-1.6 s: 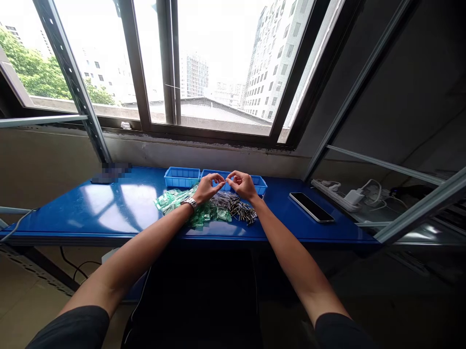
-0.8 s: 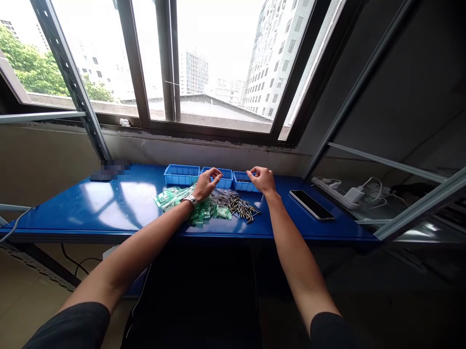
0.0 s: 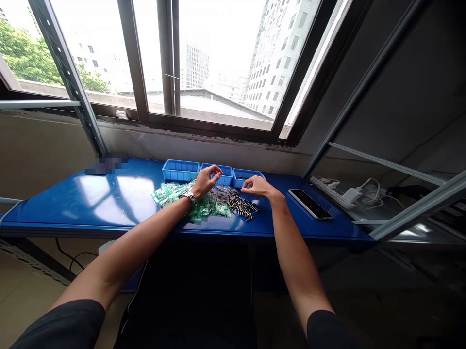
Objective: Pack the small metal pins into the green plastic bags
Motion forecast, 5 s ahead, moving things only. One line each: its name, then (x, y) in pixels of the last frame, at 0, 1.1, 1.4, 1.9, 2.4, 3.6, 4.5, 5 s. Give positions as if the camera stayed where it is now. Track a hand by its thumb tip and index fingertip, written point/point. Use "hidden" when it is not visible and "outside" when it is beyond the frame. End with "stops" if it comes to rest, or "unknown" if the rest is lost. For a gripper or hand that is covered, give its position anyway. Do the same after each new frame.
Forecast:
right hand: (241, 191)/(244, 193) (231, 174)/(232, 175) (228, 172)/(230, 174) (226, 174)/(227, 175) (223, 177)/(224, 179) (223, 176)/(225, 178) (222, 178)/(223, 179) (225, 174)/(226, 176)

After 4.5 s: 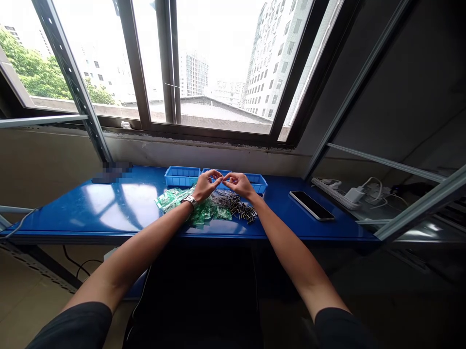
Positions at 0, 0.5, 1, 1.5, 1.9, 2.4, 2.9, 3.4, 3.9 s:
small metal pin: (222, 179) (225, 179) (225, 178) (224, 179) (226, 179) (222, 179) (225, 178) (225, 178) (250, 175)
right hand: (222, 182)/(224, 183) (225, 178)/(227, 180) (225, 178)/(226, 180) (224, 180)/(226, 181) (225, 178)/(226, 179) (222, 182)/(224, 183) (225, 178)/(227, 179) (225, 180)/(226, 182) (249, 173)/(254, 175)

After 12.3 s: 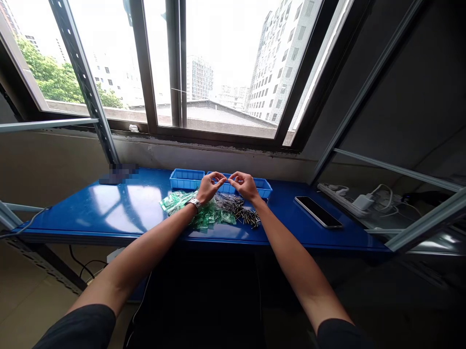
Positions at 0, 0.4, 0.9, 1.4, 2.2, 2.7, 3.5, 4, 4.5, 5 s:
small metal pin: (228, 179) (229, 180) (225, 181) (229, 180) (227, 180) (229, 179) (252, 179) hidden hidden hidden
right hand: (227, 180)/(229, 182) (228, 179)/(229, 180) (224, 185)/(226, 186) (227, 180)/(229, 181) (227, 181)/(228, 183) (229, 179)/(230, 181) (251, 179)/(253, 186) (247, 201)/(245, 201) stops

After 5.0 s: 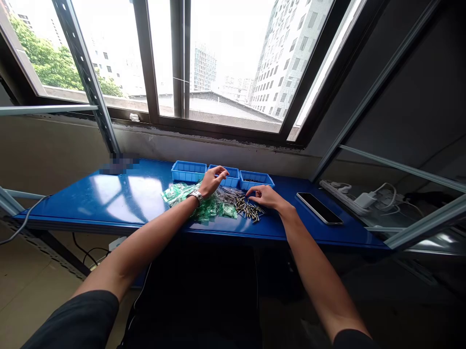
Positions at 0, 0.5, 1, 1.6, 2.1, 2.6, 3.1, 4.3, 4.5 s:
small metal pin: hidden (253, 198) (232, 177) stops
left hand: (228, 171)/(229, 176) (228, 171)/(229, 177) (230, 177)/(230, 176) stops
right hand: (249, 198)/(246, 197) (252, 198)/(254, 200) (234, 177)/(234, 178) (233, 180)/(235, 181) (232, 177)/(234, 178) (230, 181)/(233, 182) (233, 177)/(235, 178) (231, 181)/(233, 182) (231, 182)/(232, 182)

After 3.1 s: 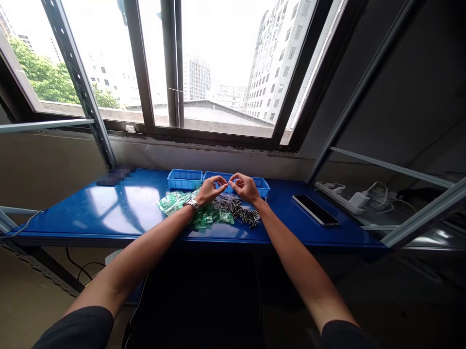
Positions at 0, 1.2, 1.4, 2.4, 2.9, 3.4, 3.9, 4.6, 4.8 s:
small metal pin: (229, 183) (228, 183) (227, 184) (226, 184) (229, 184) (227, 183) (228, 182) (228, 183) (240, 178)
right hand: (229, 183)/(231, 184) (227, 187)/(228, 188) (226, 188)/(228, 188) (227, 188)/(228, 189) (229, 184)/(230, 185) (227, 187)/(228, 188) (229, 184)/(230, 185) (227, 187)/(228, 188) (239, 178)/(242, 182)

